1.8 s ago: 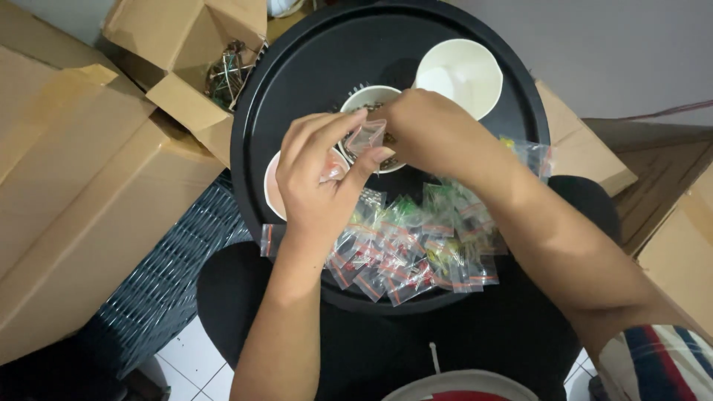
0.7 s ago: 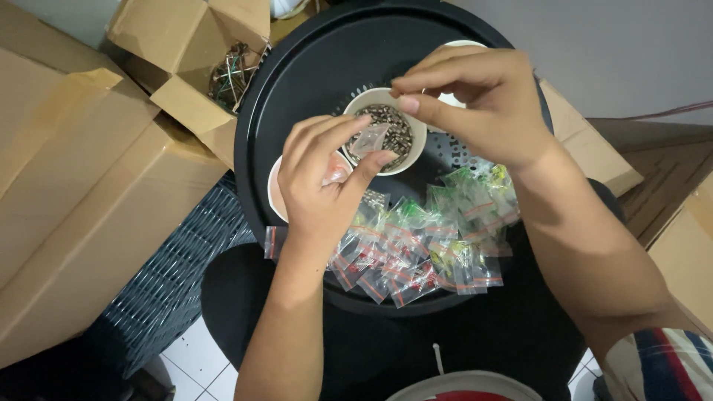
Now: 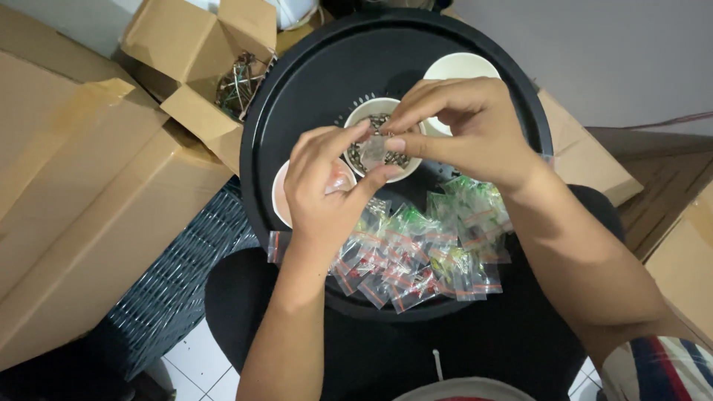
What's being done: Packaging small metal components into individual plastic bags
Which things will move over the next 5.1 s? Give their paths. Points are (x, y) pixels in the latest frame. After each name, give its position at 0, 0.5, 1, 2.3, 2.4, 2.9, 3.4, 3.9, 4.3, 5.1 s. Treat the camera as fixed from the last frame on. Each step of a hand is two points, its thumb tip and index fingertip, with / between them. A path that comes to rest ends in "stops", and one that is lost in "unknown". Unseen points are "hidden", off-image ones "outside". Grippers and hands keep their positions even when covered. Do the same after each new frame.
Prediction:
left hand: (397, 167)/(364, 127) (400, 167)/(367, 127) (398, 167)/(366, 128) (388, 161)/(361, 124) (388, 160)/(361, 123) (393, 162)/(366, 128) (399, 168)/(368, 132) (399, 167)/(368, 132) (396, 163)/(360, 121) (384, 153)/(330, 106)
right hand: (387, 147)/(393, 133) (385, 151)/(388, 135) (386, 149)/(392, 139) (388, 150)/(388, 154) (387, 154)/(386, 155) (397, 111)/(403, 102) (387, 129)/(392, 122) (378, 143)/(385, 132) (381, 136)/(385, 129) (376, 161)/(372, 158)

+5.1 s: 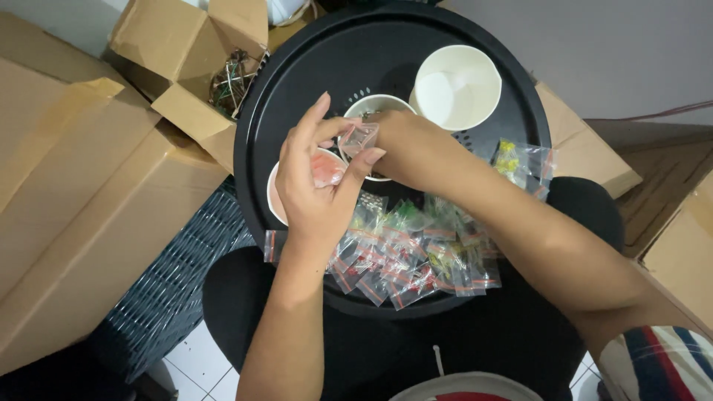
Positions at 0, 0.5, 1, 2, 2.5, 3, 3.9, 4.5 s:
small clear zip bag: (359, 139) (359, 139) (359, 141) (373, 147) (371, 146) (369, 146) (358, 140) (359, 139)
left hand: (379, 148)/(323, 101) (379, 149)/(327, 101) (379, 150)/(330, 107) (395, 161)/(358, 121) (395, 162)/(356, 119) (392, 159)/(355, 118) (381, 149)/(339, 109) (379, 149)/(338, 108)
right hand: (372, 157)/(368, 154) (377, 153)/(379, 159) (372, 154)/(380, 157) (386, 135)/(388, 113) (380, 140)/(382, 119) (386, 128)/(385, 113) (374, 151)/(381, 159) (366, 152)/(366, 152)

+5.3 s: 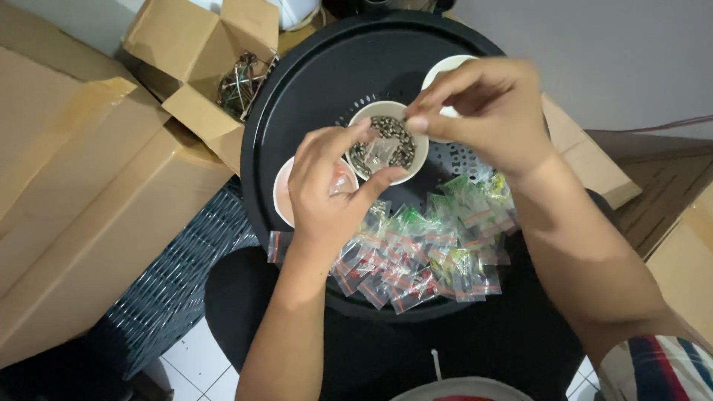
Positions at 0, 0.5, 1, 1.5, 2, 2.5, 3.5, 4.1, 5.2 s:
small clear zip bag: (380, 153) (380, 155) (380, 155) (380, 154) (379, 153) (360, 147) (366, 147) (377, 153) (376, 148)
left hand: (400, 168)/(365, 126) (403, 169)/(368, 125) (404, 168)/(368, 125) (405, 169)/(368, 125) (400, 166)/(363, 120) (376, 155)/(316, 107) (385, 158)/(331, 110) (397, 165)/(347, 113) (398, 159)/(343, 108)
right hand: (409, 127)/(421, 109) (392, 146)/(402, 133) (394, 142)/(400, 131) (390, 148)/(395, 134) (394, 139)/(401, 127) (382, 154)/(382, 152) (383, 153)/(390, 155) (389, 136)/(397, 120) (386, 132)/(388, 113)

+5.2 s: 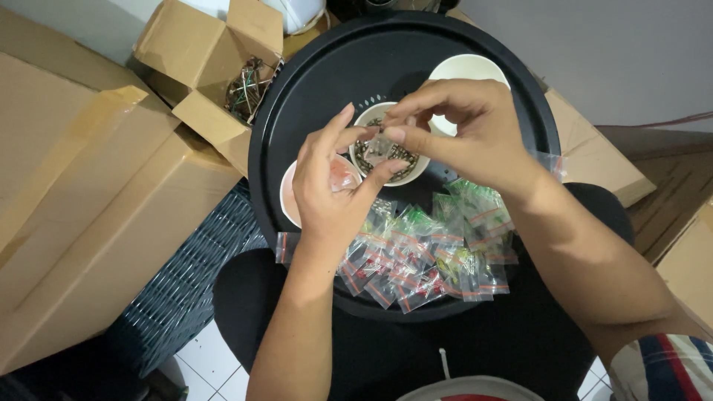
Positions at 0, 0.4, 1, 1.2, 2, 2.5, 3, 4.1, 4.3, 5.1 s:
left hand: (402, 160)/(346, 111) (400, 156)/(346, 105) (398, 161)/(337, 118) (399, 160)/(340, 115) (395, 163)/(339, 115) (407, 172)/(349, 118) (405, 167)/(351, 113) (397, 161)/(377, 139) (395, 158)/(361, 122) (392, 153)/(335, 103)
right hand: (388, 133)/(390, 115) (394, 120)/(386, 116) (384, 158)/(385, 165) (385, 160)/(389, 168) (389, 160)/(388, 155) (416, 135)/(414, 97) (394, 144)/(398, 135) (388, 154)/(384, 140) (385, 164)/(385, 155) (390, 165)/(400, 164)

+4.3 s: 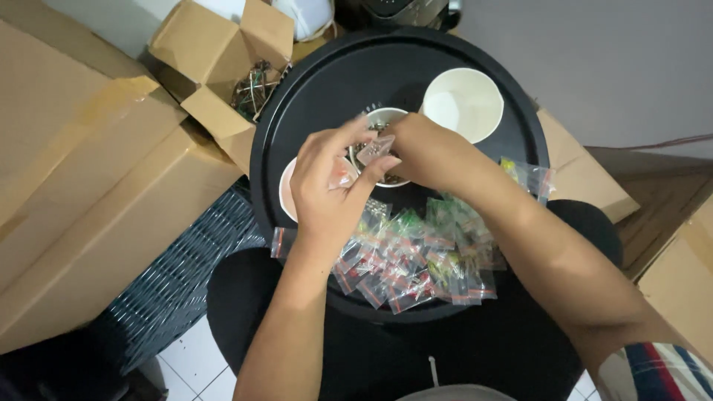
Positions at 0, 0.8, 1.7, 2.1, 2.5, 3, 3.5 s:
left hand: (395, 154)/(365, 119) (393, 150)/(342, 99) (395, 159)/(352, 111) (397, 159)/(354, 112) (395, 160)/(352, 112) (387, 155)/(349, 111) (386, 154)/(339, 110)
right hand: (384, 166)/(384, 158) (388, 167)/(399, 166) (396, 133)/(385, 128) (393, 137)/(408, 131) (391, 145)/(401, 139) (394, 125)/(392, 119) (387, 165)/(399, 165)

